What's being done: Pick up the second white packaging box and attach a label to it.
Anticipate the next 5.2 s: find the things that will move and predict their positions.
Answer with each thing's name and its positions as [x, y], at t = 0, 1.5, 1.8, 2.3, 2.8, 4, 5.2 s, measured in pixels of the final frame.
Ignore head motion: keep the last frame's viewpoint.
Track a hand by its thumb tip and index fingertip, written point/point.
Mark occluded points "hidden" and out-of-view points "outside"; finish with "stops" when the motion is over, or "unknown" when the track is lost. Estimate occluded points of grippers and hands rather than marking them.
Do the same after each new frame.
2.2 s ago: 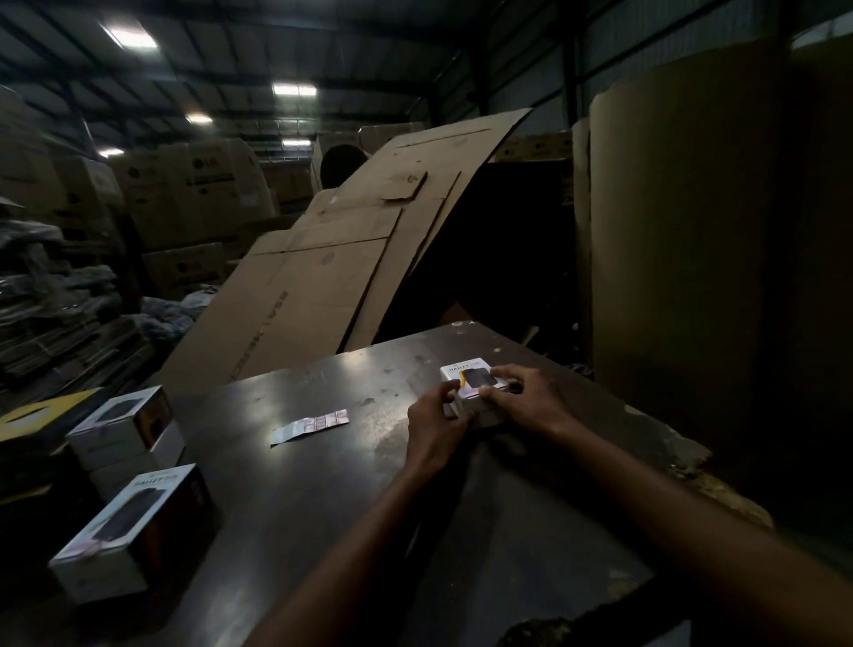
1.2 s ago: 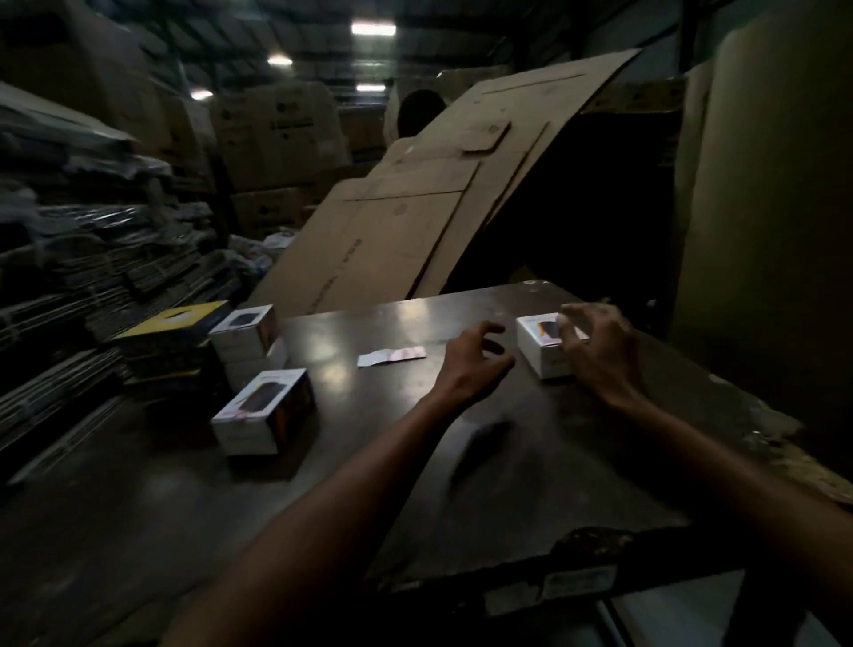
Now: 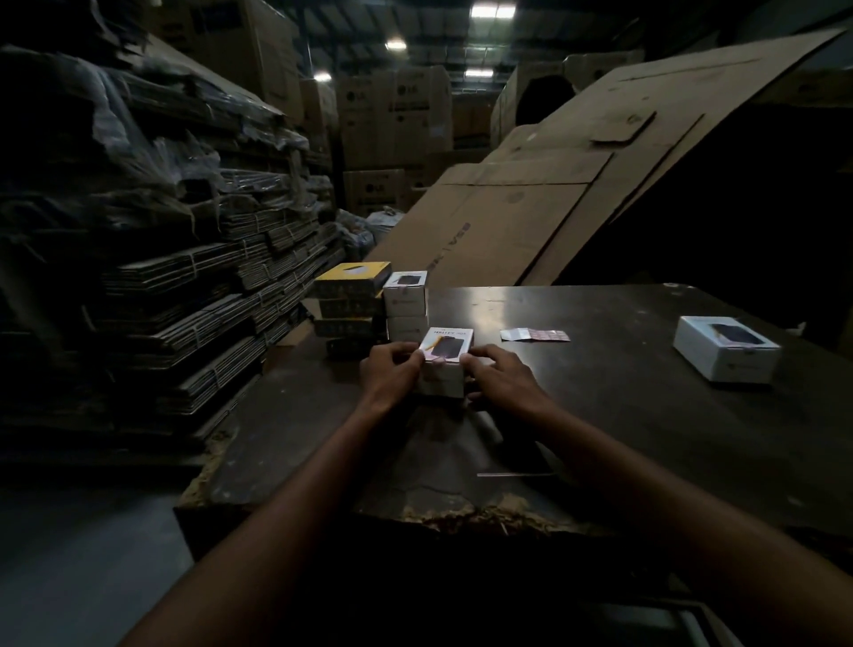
white product box: [444, 360] [570, 377] [570, 377] [568, 379] [569, 378] [551, 366] [554, 367]
left hand: [419, 352]/[417, 346] [573, 377]/[540, 326] [573, 376]/[543, 326] [562, 382]/[540, 331] [571, 382]/[540, 329] [571, 390]/[500, 331] [554, 365]/[519, 325]
right hand: [461, 355]/[461, 355] [592, 405]/[593, 385] [594, 401]/[595, 395] [604, 412]/[598, 407] [632, 376]/[626, 377] [586, 393]/[589, 393] [612, 367]/[612, 360]

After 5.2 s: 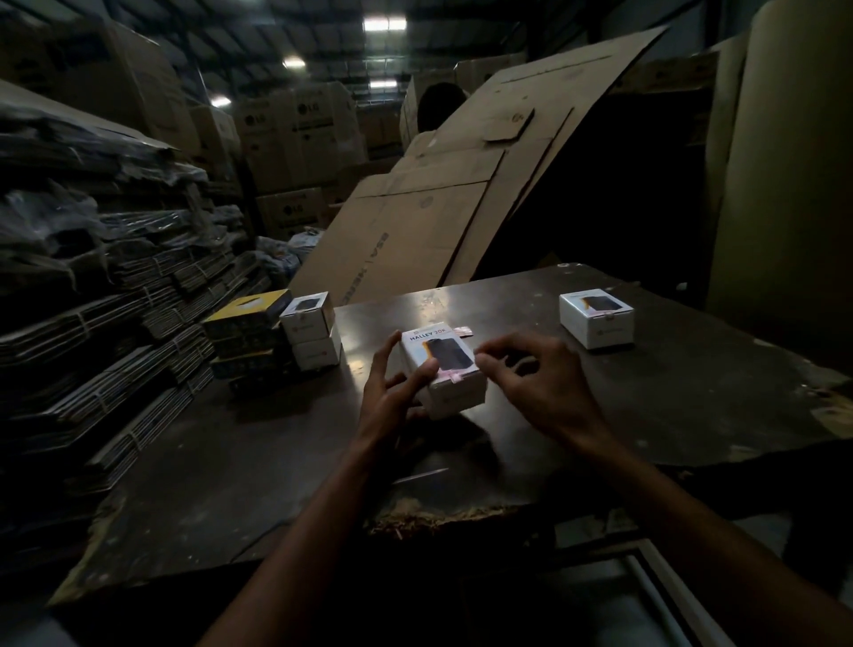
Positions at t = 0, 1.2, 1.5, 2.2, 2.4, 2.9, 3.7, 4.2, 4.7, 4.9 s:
white product box: [443, 367] [452, 382] [458, 382] [460, 383] [460, 380] [465, 366] [436, 370] [443, 386] [448, 374] [451, 377]
left hand: [436, 366]/[404, 333] [443, 374]/[425, 342] [447, 377]/[427, 337] [449, 382]/[429, 338] [453, 385]/[428, 335] [448, 382]/[430, 334] [436, 368]/[439, 356] [429, 384]/[438, 359] [465, 405]/[436, 326] [466, 411]/[462, 342]
right hand: [478, 359]/[477, 353] [462, 398]/[469, 400] [476, 402]/[484, 401] [476, 405]/[479, 402] [487, 404]/[490, 400] [484, 378]/[494, 353] [472, 371]/[454, 349] [462, 354]/[461, 307] [465, 383]/[479, 350] [470, 386]/[474, 362]

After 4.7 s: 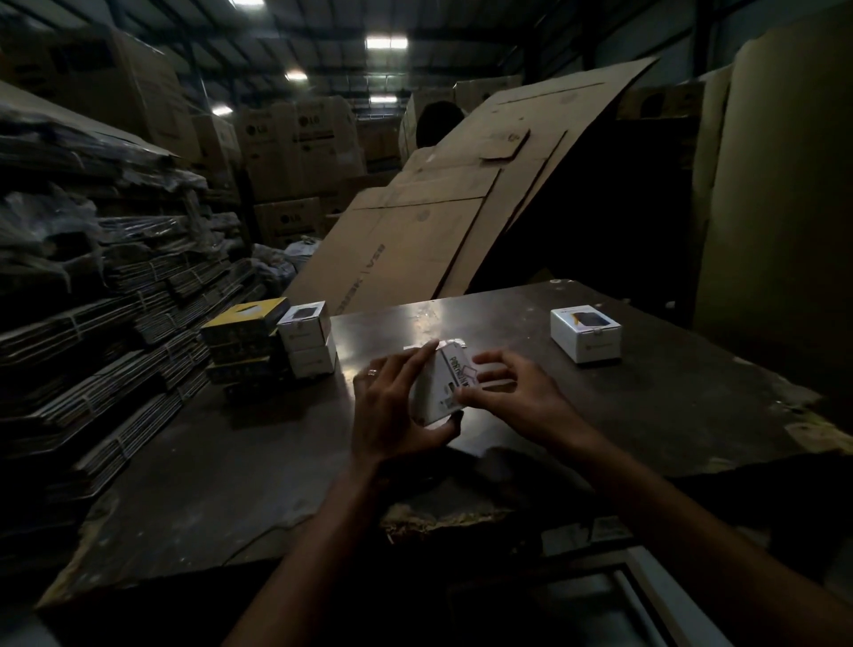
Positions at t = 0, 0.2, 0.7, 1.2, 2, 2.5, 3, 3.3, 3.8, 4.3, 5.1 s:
left hand: [457, 414]/[431, 337] [458, 420]/[456, 353] [455, 421]/[458, 361] [458, 421]/[463, 363] [466, 426]/[462, 368] [438, 406]/[430, 346] [444, 418]/[447, 355] [444, 417]/[446, 356] [445, 419]/[447, 357] [444, 420]/[448, 359] [441, 410]/[435, 350]
right hand: [457, 393]/[472, 361] [463, 396]/[466, 373] [479, 374]/[478, 376] [482, 376]/[480, 376] [483, 383]/[480, 389] [474, 365]/[475, 368] [468, 367]/[470, 377] [467, 369]/[469, 375] [465, 368]/[468, 376] [458, 374]/[466, 379] [467, 357]/[465, 354]

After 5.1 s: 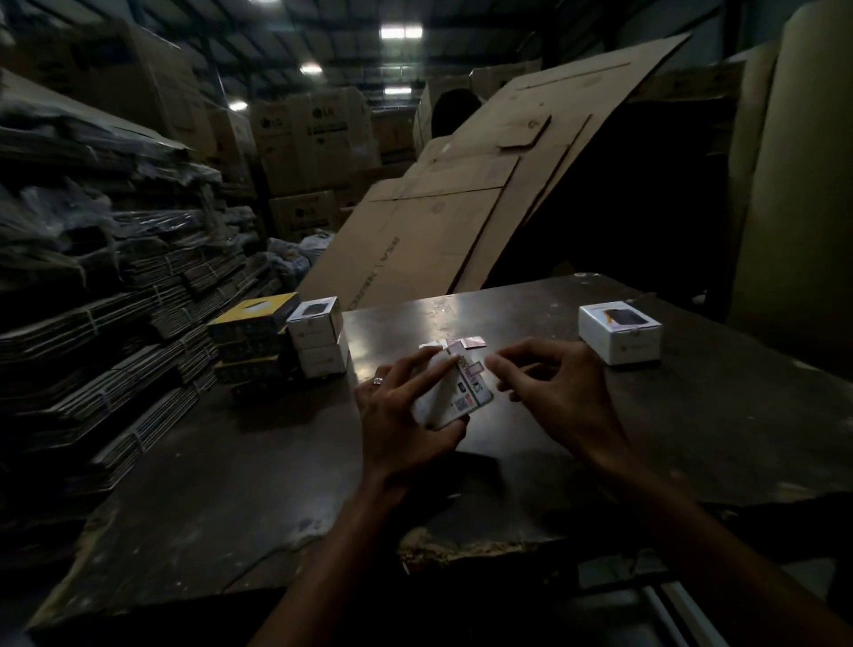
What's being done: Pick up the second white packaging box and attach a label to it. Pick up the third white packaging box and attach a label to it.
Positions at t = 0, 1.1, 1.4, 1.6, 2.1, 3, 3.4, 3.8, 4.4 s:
white product box: [452, 387] [454, 392] [451, 387] [443, 385] [440, 378] [597, 295] [623, 294] stops
left hand: [462, 419]/[456, 352] [465, 427]/[462, 356] [466, 394]/[438, 340] [433, 362]/[435, 349] [418, 362]/[416, 354] [590, 342]/[589, 290] [618, 324]/[611, 289] [613, 321]/[613, 290] [606, 327]/[589, 295]
right hand: [492, 361]/[490, 358] [492, 389]/[499, 401] [508, 362]/[497, 368] [492, 357]/[476, 344] [475, 379]/[471, 329] [628, 296]/[631, 282] [656, 274]/[645, 289] [652, 294]/[645, 293] [661, 304]/[679, 271]

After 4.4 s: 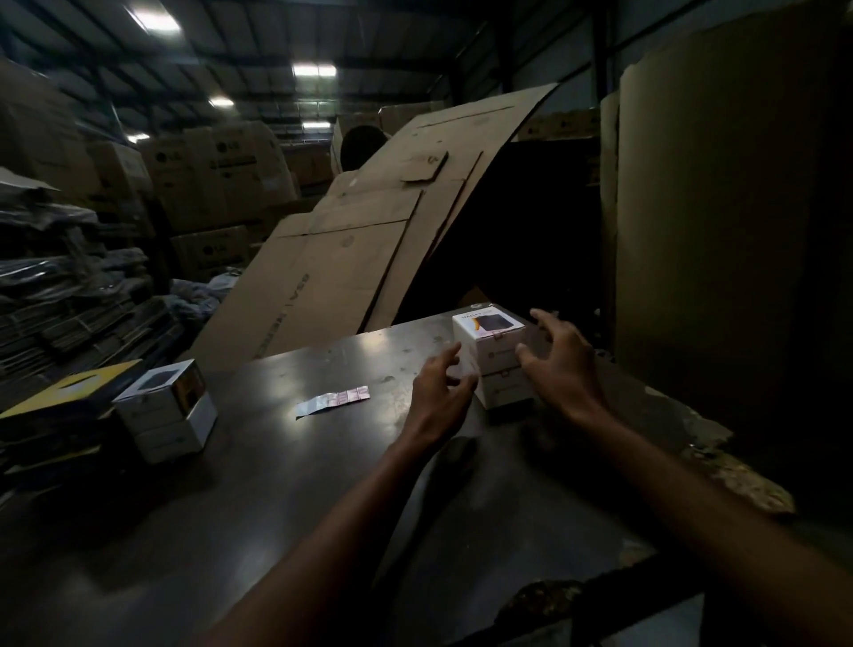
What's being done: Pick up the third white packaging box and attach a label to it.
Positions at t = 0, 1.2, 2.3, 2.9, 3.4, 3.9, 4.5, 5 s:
white product box: [160, 394] [160, 394] [185, 395] [289, 484] [290, 498] [290, 498] [285, 506] [282, 504]
left hand: [472, 373]/[456, 339] [119, 463]/[115, 428] [148, 429]/[141, 405] [233, 504]/[254, 480] [274, 558]/[283, 478] [266, 550]/[267, 471] [261, 558]/[260, 476] [255, 566]/[261, 476]
right hand: [521, 344]/[536, 309] [148, 472]/[165, 427] [174, 417]/[175, 397] [301, 472]/[279, 461] [302, 489]/[277, 477] [265, 527]/[252, 495] [250, 567]/[249, 532] [247, 556]/[255, 537]

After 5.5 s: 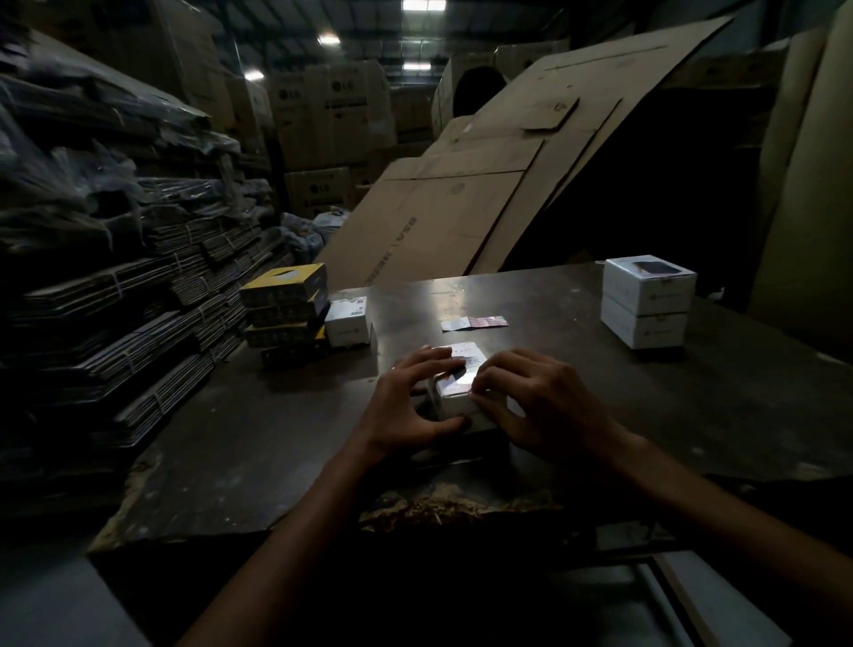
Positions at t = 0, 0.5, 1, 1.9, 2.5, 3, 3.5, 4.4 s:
left hand: [465, 418]/[462, 356] [474, 427]/[459, 368] [478, 413]/[450, 368] [462, 401]/[454, 369] stops
right hand: [476, 394]/[482, 393] [493, 375]/[497, 374] [500, 378]/[496, 367] [497, 360]/[484, 316] [491, 363]/[487, 320] [492, 370]/[486, 329] [492, 364]/[501, 355] [500, 381]/[486, 376]

